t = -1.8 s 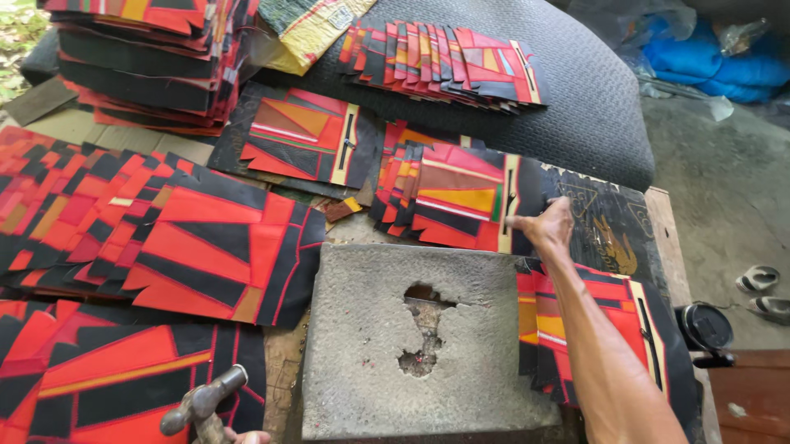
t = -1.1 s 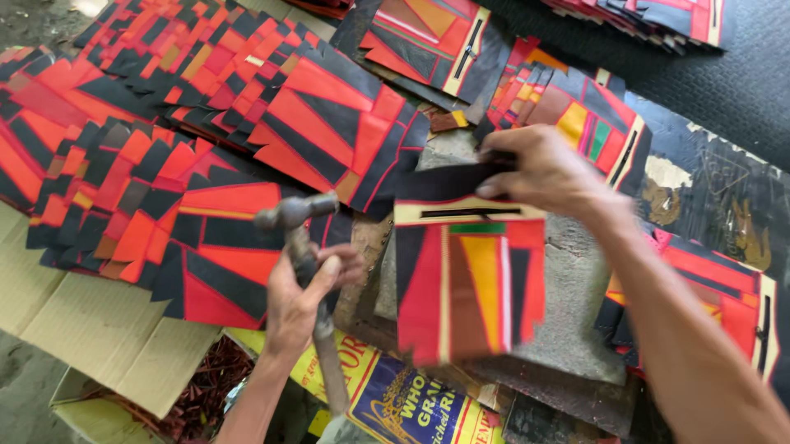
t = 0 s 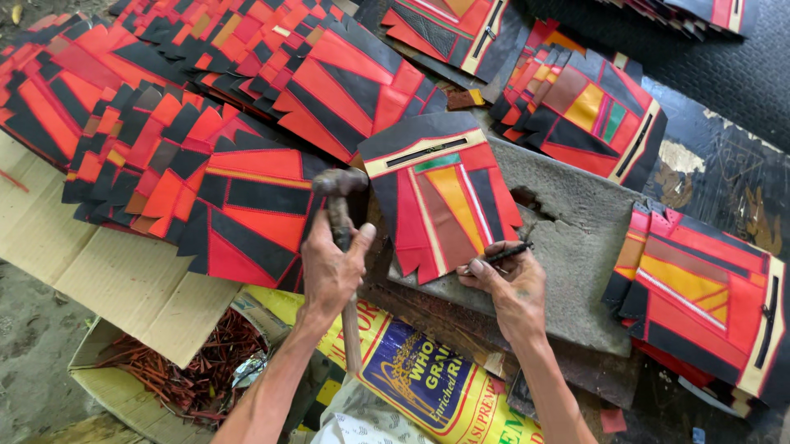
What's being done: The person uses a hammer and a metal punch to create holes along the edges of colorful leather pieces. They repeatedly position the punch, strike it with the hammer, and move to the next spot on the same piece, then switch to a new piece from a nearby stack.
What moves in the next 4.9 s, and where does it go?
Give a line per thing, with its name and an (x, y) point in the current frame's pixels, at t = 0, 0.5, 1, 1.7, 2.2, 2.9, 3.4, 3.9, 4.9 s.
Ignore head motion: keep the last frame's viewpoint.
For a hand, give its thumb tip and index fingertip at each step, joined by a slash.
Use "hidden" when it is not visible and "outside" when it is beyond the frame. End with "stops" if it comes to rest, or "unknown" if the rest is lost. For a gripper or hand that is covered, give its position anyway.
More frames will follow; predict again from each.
ball-peen hammer with wooden handle: (342, 234) (377, 201) (360, 214) (339, 185) (372, 229) (439, 206) (395, 236) (390, 235) (406, 228)
patchwork leather piece with yellow wedge and green strip: (441, 197) (455, 199) (422, 188) (414, 186) (422, 181) stops
slim dark metal punch: (504, 253) (504, 245) (491, 251) (447, 240) (444, 242) (447, 239) (449, 237) stops
left hand: (374, 229)/(354, 229) (410, 214)/(389, 190) (386, 218)/(366, 210) (367, 206)/(339, 200) (389, 250)/(366, 243) (432, 267)/(416, 242) (392, 262)/(367, 255) (388, 258)/(364, 252) (399, 257)/(372, 249)
right hand: (477, 262)/(490, 252) (479, 255)/(493, 249) (478, 253)/(481, 248) (440, 244)/(438, 246) (440, 244)/(436, 245) (431, 256)/(428, 250) (441, 240)/(446, 240) stops

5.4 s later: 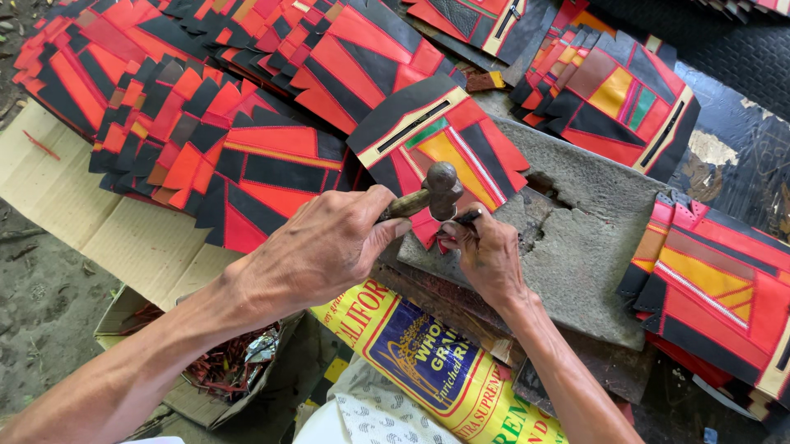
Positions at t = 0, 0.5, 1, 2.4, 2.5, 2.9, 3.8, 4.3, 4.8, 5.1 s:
ball-peen hammer with wooden handle: (410, 203) (481, 185) (392, 216) (398, 221) (391, 222) (392, 222) (395, 221) (478, 214) (421, 213) (420, 218)
slim dark metal punch: (464, 220) (466, 216) (467, 213) (469, 213) (471, 214) (477, 229) (467, 234) (472, 230) stops
left hand: (404, 231)/(375, 224) (465, 224)/(450, 201) (389, 234)/(365, 232) (394, 239)/(371, 235) (389, 242)/(366, 239) (386, 242)/(362, 240) (390, 243)/(365, 240) (459, 242)/(439, 227) (415, 236)/(388, 228) (414, 242)/(388, 233)
right hand: (450, 221)/(456, 222) (452, 231)/(447, 223) (453, 216)/(456, 220) (455, 215)/(458, 219) (463, 213)/(464, 218) (472, 233)/(466, 233) (458, 238)/(462, 236) (458, 239)/(453, 233) (462, 228)/(466, 226) (461, 229)/(465, 226)

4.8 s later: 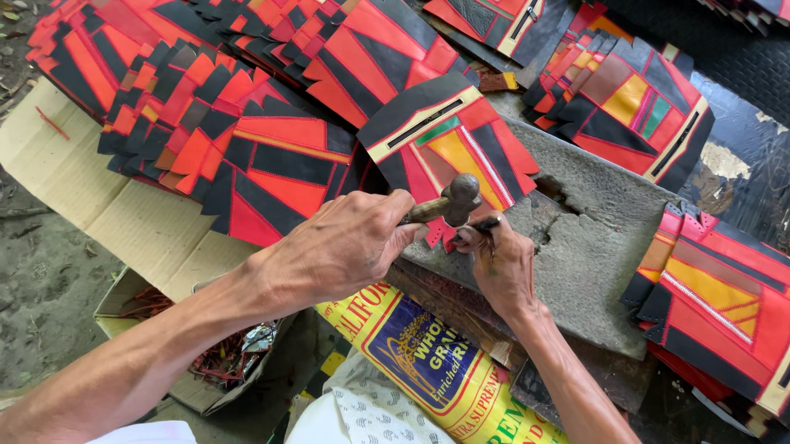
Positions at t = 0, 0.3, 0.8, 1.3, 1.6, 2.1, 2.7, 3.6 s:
ball-peen hammer with wooden handle: (428, 211) (427, 216) (460, 224) (408, 216) (407, 214) (408, 215) (498, 162) (405, 211)
left hand: (421, 234)/(394, 225) (420, 239)/(394, 230) (459, 243)/(436, 227) (402, 234)/(379, 231) (402, 233)/(378, 230) (402, 235)/(377, 231) (476, 226)/(465, 200) (404, 229)/(378, 227)
right hand: (468, 229)/(472, 227) (467, 229)/(470, 226) (467, 239)/(455, 231) (467, 220)/(475, 225) (473, 224)/(469, 221) (472, 223)/(468, 223) (466, 236)/(460, 229) (463, 222)/(464, 220)

